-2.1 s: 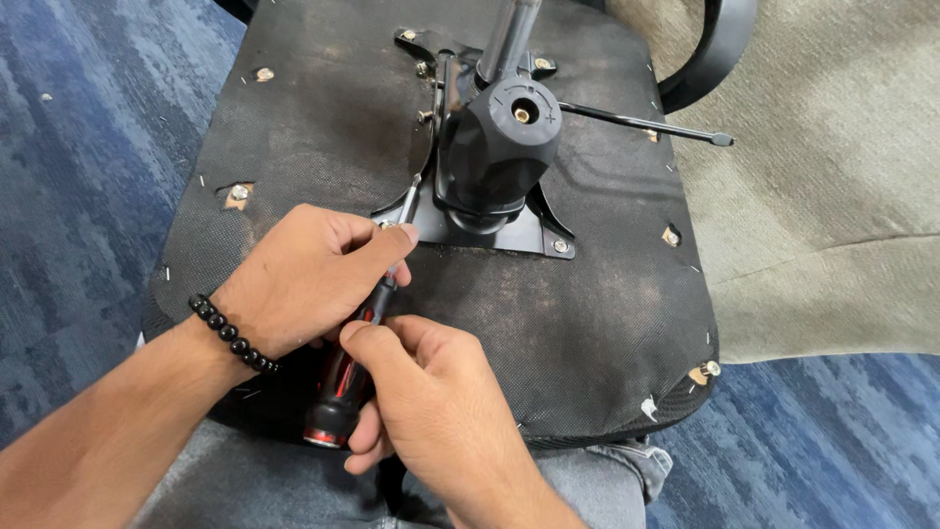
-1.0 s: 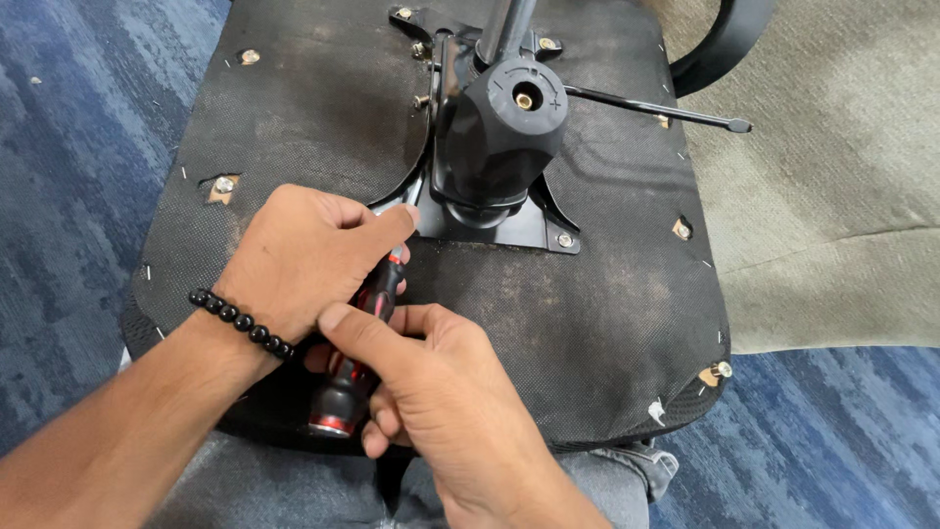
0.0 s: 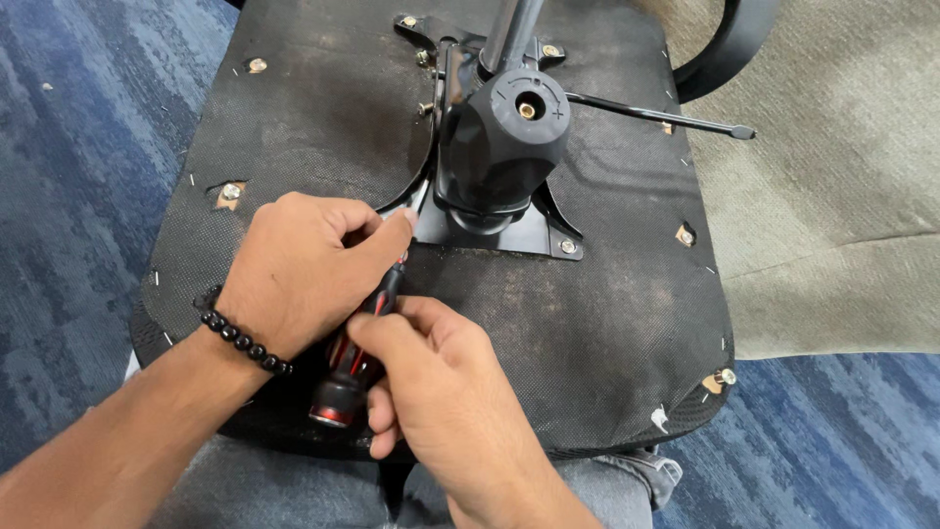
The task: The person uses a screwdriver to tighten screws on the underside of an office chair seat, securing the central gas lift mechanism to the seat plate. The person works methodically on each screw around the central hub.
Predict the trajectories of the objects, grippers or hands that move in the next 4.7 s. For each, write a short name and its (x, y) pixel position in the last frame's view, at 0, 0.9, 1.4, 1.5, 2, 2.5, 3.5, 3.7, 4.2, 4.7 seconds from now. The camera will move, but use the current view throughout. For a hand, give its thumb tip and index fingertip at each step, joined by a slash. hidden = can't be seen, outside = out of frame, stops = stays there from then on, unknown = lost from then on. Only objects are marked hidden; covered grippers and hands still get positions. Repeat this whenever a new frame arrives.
red and black screwdriver: (379, 301) (379, 298) (383, 300) (384, 300) (382, 302) (391, 294) (388, 305) (399, 299) (394, 304) (393, 306)
left hand: (405, 219)/(388, 257) (410, 211)/(385, 269) (408, 218)/(379, 271) (411, 214)/(383, 271) (412, 215)/(387, 278) (416, 211)/(391, 274) (424, 224)/(386, 269) (422, 221)/(385, 281) (425, 221)/(390, 269) (422, 227)/(386, 277)
right hand: (357, 314)/(345, 331) (354, 339)/(350, 336) (338, 326)/(342, 335) (341, 325)/(337, 333) (366, 325)/(360, 309) (392, 307)/(371, 317) (347, 326)/(383, 318) (379, 319)/(380, 315) (363, 320)/(356, 322) (374, 307)/(389, 305)

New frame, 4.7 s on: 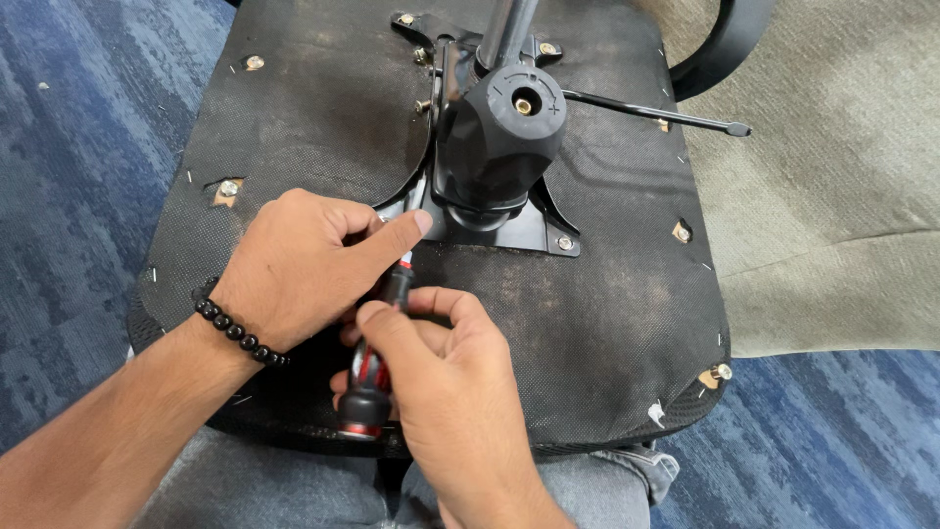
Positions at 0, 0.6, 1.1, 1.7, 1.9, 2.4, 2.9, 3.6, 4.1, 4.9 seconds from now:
red and black screwdriver: (392, 303) (401, 299) (404, 294) (405, 296) (404, 298) (408, 293) (407, 293) (413, 292) stops
left hand: (421, 223)/(385, 274) (423, 225)/(389, 270) (423, 222)/(389, 268) (425, 225)/(393, 267) (424, 227)/(387, 275) (425, 225)/(390, 272) (428, 219)/(395, 267) (425, 221)/(390, 263) (429, 222)/(403, 265) (429, 223)/(396, 270)
right hand: (373, 304)/(388, 302) (379, 300)/(394, 306) (372, 301)/(397, 298) (381, 302)/(379, 308) (383, 301)/(394, 307) (383, 281)/(389, 295) (431, 278)/(381, 300) (394, 283)/(396, 305) (427, 277)/(378, 330) (395, 291)/(391, 307)

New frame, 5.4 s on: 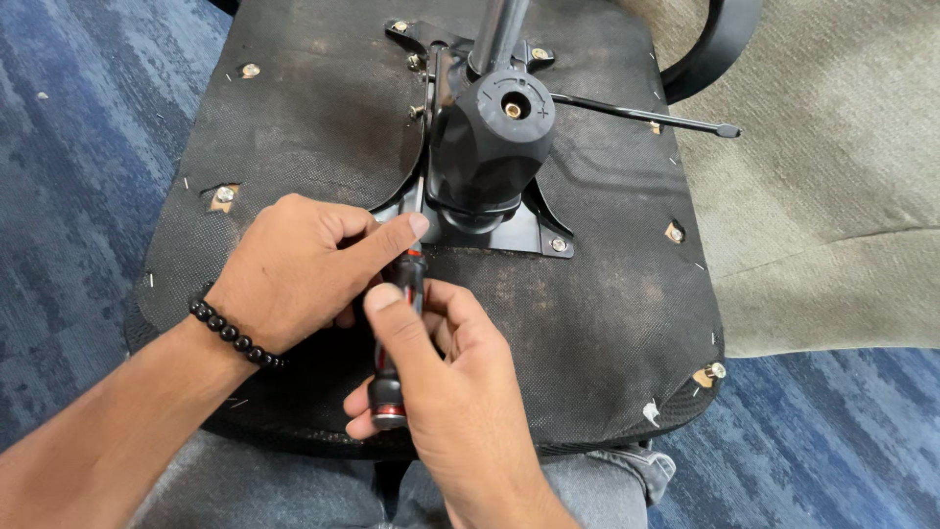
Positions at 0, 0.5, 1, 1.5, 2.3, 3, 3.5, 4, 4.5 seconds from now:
red and black screwdriver: (407, 291) (405, 292) (397, 288) (403, 289) (408, 295) (403, 296) (379, 306) (382, 306) (388, 299)
left hand: (421, 222)/(395, 277) (429, 221)/(396, 268) (429, 242)/(367, 296) (424, 246)/(374, 300) (439, 251)/(390, 300) (436, 252)/(384, 299) (427, 236)/(364, 293) (423, 225)/(372, 283) (422, 221)/(384, 277)
right hand: (387, 298)/(383, 307) (411, 287)/(397, 275) (356, 316)/(390, 297) (372, 306)/(396, 296) (406, 310)/(390, 304) (378, 301)/(376, 323) (319, 338)/(343, 357) (343, 338)/(353, 332) (386, 330)/(353, 329)

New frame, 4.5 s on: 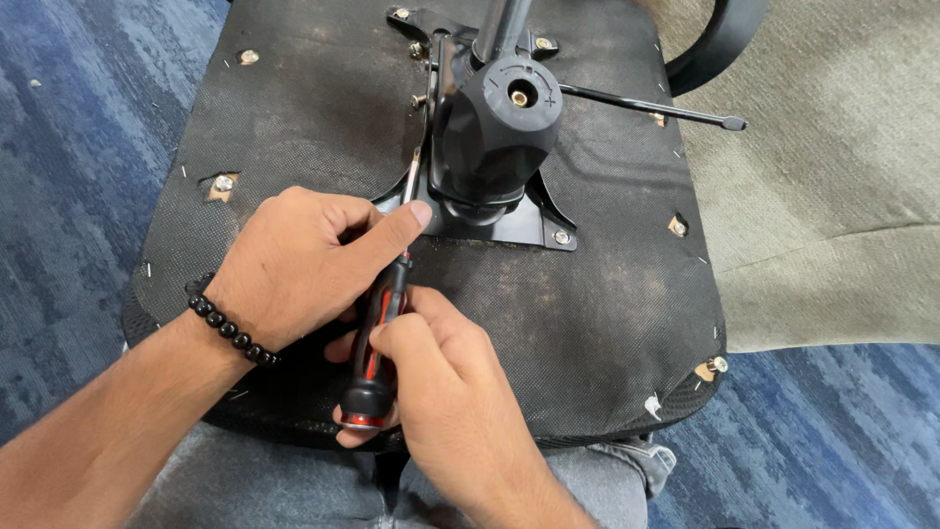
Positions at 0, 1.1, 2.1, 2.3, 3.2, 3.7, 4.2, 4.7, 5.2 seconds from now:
red and black screwdriver: (389, 291) (390, 305) (388, 280) (389, 280) (389, 279) (390, 281) (391, 288) (371, 295) (374, 290)
left hand: (425, 211)/(385, 269) (433, 229)/(386, 285) (432, 223)/(403, 259) (431, 223)/(401, 257) (428, 216)/(392, 269) (430, 225)/(385, 270) (431, 231)/(385, 265) (425, 223)/(364, 277) (424, 215)/(383, 267)
right hand: (388, 322)/(354, 322) (345, 342)/(379, 312) (394, 275)/(371, 309) (379, 271)/(367, 305) (354, 293)/(367, 307) (361, 297)/(370, 315) (336, 319)/(395, 350) (334, 312)/(323, 365) (330, 311)/(343, 338)

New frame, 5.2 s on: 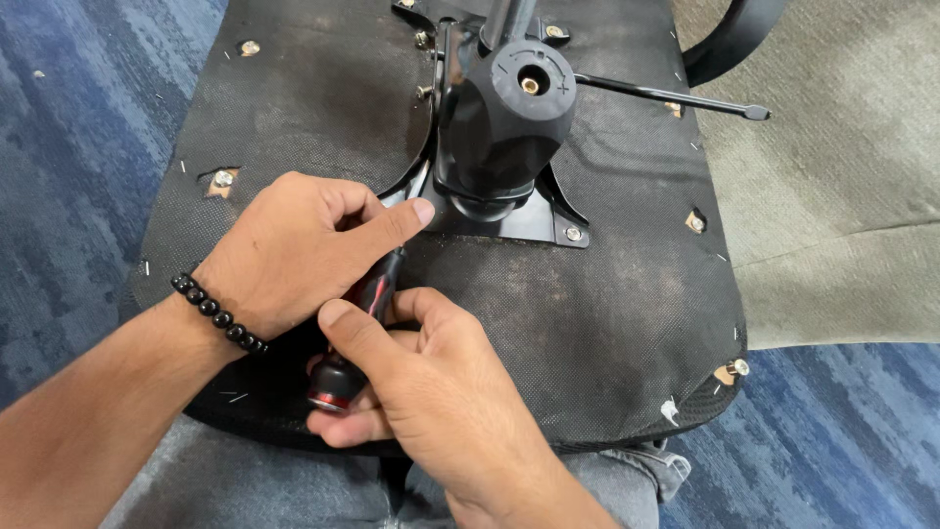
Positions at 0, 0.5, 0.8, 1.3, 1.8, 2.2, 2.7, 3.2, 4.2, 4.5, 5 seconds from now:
red and black screwdriver: (379, 284) (386, 285) (392, 281) (385, 283) (391, 277) (393, 278) (390, 277) (388, 278) (410, 276) stops
left hand: (430, 206)/(387, 260) (424, 212)/(390, 251) (434, 210)/(388, 249) (421, 204)/(385, 244) (414, 203)/(387, 248) (422, 202)/(379, 264) (411, 201)/(368, 259) (420, 202)/(366, 258) (438, 207)/(381, 272) (444, 222)/(382, 284) (441, 230)/(394, 265)
right hand: (333, 306)/(347, 333) (331, 302)/(381, 312) (349, 292)/(378, 308) (339, 302)/(348, 339) (338, 290)/(388, 305) (326, 304)/(360, 310) (326, 311)/(356, 329) (344, 330)/(406, 286) (391, 296)/(397, 274) (387, 301)/(404, 273) (377, 298)/(394, 269)

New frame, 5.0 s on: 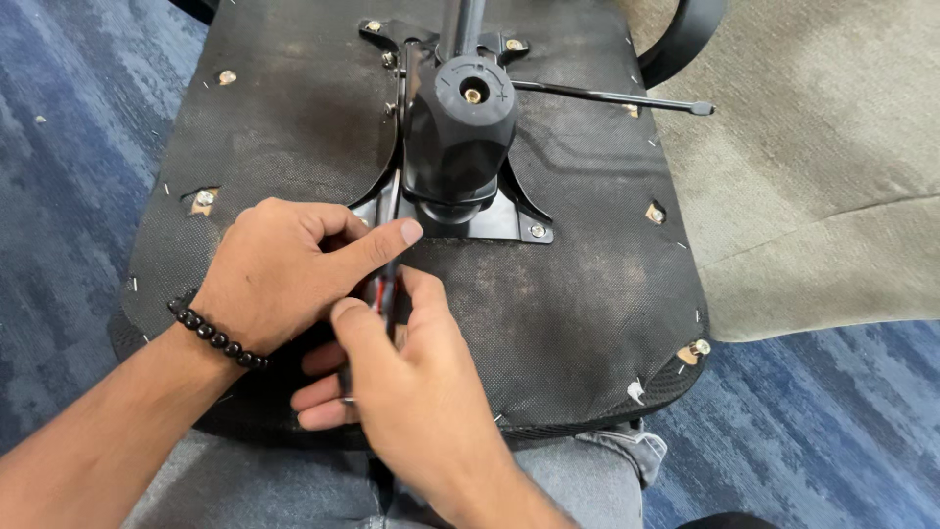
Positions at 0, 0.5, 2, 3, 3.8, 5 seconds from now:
red and black screwdriver: (383, 285) (371, 293) (369, 290) (350, 296) (346, 288) (361, 287)
left hand: (406, 234)/(368, 271) (385, 222)/(361, 251) (388, 217)/(363, 256) (391, 218)/(348, 276) (393, 208)/(351, 273) (395, 223)/(356, 279)
right hand: (345, 299)/(367, 274) (318, 324)/(373, 294) (360, 302)/(343, 316) (313, 282)/(325, 344) (313, 298)/(337, 315) (320, 297)/(359, 301)

